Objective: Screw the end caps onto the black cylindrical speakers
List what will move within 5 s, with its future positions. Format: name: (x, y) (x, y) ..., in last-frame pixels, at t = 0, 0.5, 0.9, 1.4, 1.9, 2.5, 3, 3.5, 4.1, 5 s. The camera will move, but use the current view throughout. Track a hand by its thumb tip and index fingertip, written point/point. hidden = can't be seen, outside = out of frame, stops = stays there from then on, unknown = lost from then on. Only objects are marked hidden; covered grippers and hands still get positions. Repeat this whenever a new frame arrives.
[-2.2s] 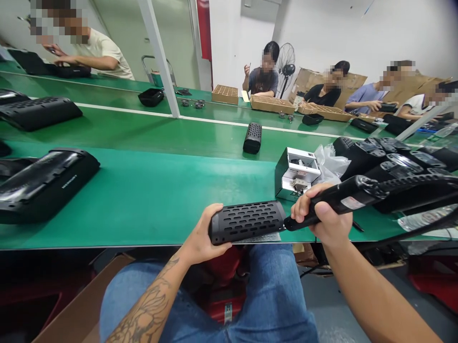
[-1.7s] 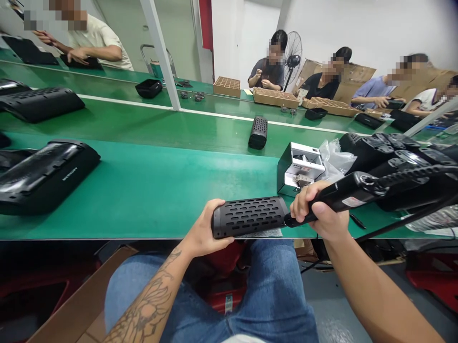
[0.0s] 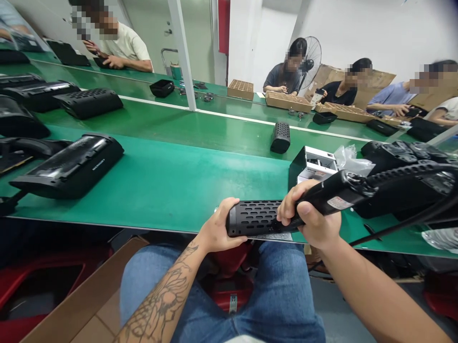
black perforated cylindrical speaker: (262, 218) (260, 217) (263, 218) (265, 218) (253, 217) (252, 224) (252, 222) (262, 227) (261, 214) (260, 216)
black electric screwdriver: (323, 198) (312, 200) (362, 173) (356, 169) (293, 199) (265, 196) (276, 203) (355, 167) (405, 200) (350, 200)
left hand: (243, 237)/(240, 201) (243, 236)/(239, 201) (243, 236)/(239, 201) (243, 236)/(239, 201) (246, 240)/(240, 201) (248, 240)/(241, 202) (249, 237)/(239, 203) (279, 294)/(293, 277) (283, 233)/(279, 198) (283, 234)/(279, 199)
right hand: (297, 202)/(296, 200) (286, 212)/(285, 207) (335, 164)/(334, 166) (346, 155)/(348, 162) (266, 212)/(264, 196) (233, 211)/(243, 207) (247, 218)/(253, 209) (341, 153)/(345, 160) (377, 196)/(371, 190) (321, 203)/(323, 202)

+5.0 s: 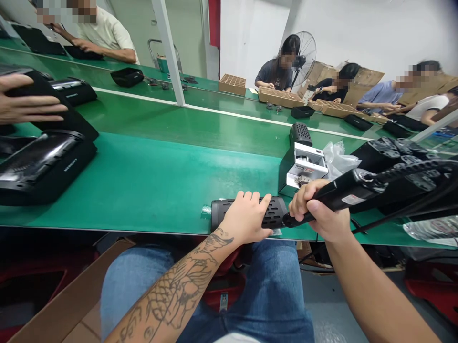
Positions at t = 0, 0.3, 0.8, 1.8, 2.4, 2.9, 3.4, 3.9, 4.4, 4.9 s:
black perforated cylindrical speaker: (249, 214) (251, 213) (256, 212) (238, 223) (233, 224) (243, 219) (242, 220) (221, 237) hidden hidden
black electric screwdriver: (332, 197) (336, 198) (339, 167) (302, 196) (296, 199) (344, 158) (361, 177) (260, 193) (246, 194) (235, 202)
left hand: (271, 232)/(268, 197) (271, 232)/(267, 197) (278, 234)/(272, 198) (254, 196)/(243, 204) (255, 196)/(244, 205) (253, 196)/(246, 200) (250, 196)/(248, 199) (245, 198)/(244, 199) unknown
right hand: (304, 201)/(307, 200) (315, 199)/(314, 198) (326, 154)/(330, 160) (272, 198)/(278, 197) (265, 209)/(269, 207) (325, 152)/(330, 154) (336, 163)/(348, 166) (222, 207)/(232, 195) (213, 209)/(225, 204) (195, 230)/(218, 212)

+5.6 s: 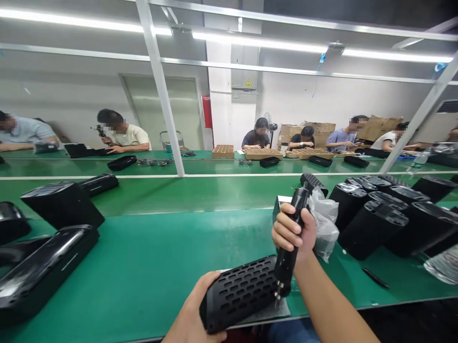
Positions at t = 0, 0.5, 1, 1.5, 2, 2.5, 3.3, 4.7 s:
black perforated cylindrical speaker: (242, 292) (208, 196) (232, 182) (226, 188) stops
black electric screwdriver: (290, 243) (240, 251) (245, 254) (248, 258) (255, 263) stops
left hand: (213, 331)/(219, 276) (202, 210)/(181, 204) (232, 196)/(220, 189) (237, 247)/(238, 244) (238, 256)/(241, 252) (236, 256)/(239, 252) stops
right hand: (303, 212)/(293, 217) (235, 237)/(231, 245) (241, 228)/(236, 237) (235, 237)/(238, 245) (240, 244)/(245, 263) (241, 245)/(245, 263) (241, 243)/(244, 254) (240, 242)/(244, 260)

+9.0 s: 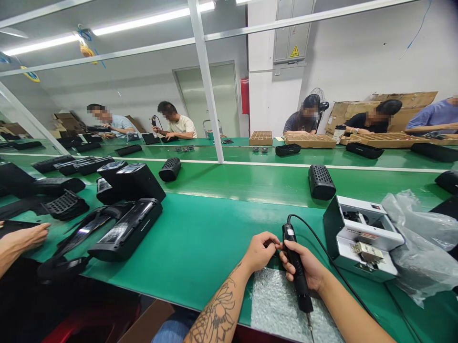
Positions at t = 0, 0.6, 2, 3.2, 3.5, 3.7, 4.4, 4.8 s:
right hand: (281, 240)/(283, 259) (281, 241)/(283, 258) (281, 241)/(282, 256) (281, 241)/(281, 255) (281, 241)/(279, 251) (281, 241)/(279, 250) (281, 241)/(282, 255) (281, 241)/(279, 252)

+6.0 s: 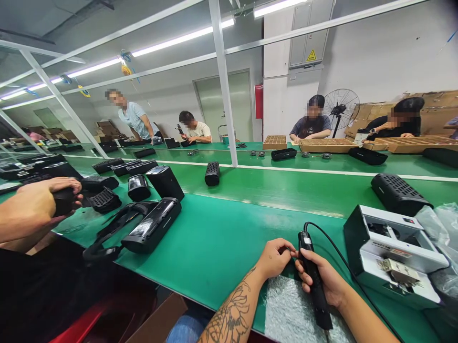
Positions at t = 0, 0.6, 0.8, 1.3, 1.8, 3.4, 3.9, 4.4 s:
black electric screwdriver: (314, 280) (314, 280) (314, 280) (313, 278) (313, 279) (399, 320) outside outside
black perforated cylindrical speaker: (212, 173) (212, 173) (212, 173) (212, 173) (212, 173) (272, 229) hidden hidden
left hand: (289, 255)/(295, 254) (290, 255)/(295, 254) (289, 255)/(295, 254) (290, 253)/(294, 254) (290, 253)/(294, 254) (249, 253)/(238, 223) (279, 332)/(280, 274) (288, 331)/(278, 274)
right hand: (297, 249)/(296, 257) (297, 249)/(296, 257) (297, 249)/(298, 260) (297, 248)/(294, 260) (297, 248)/(295, 262) (379, 308)/(373, 304) (445, 236)/(451, 241) outside

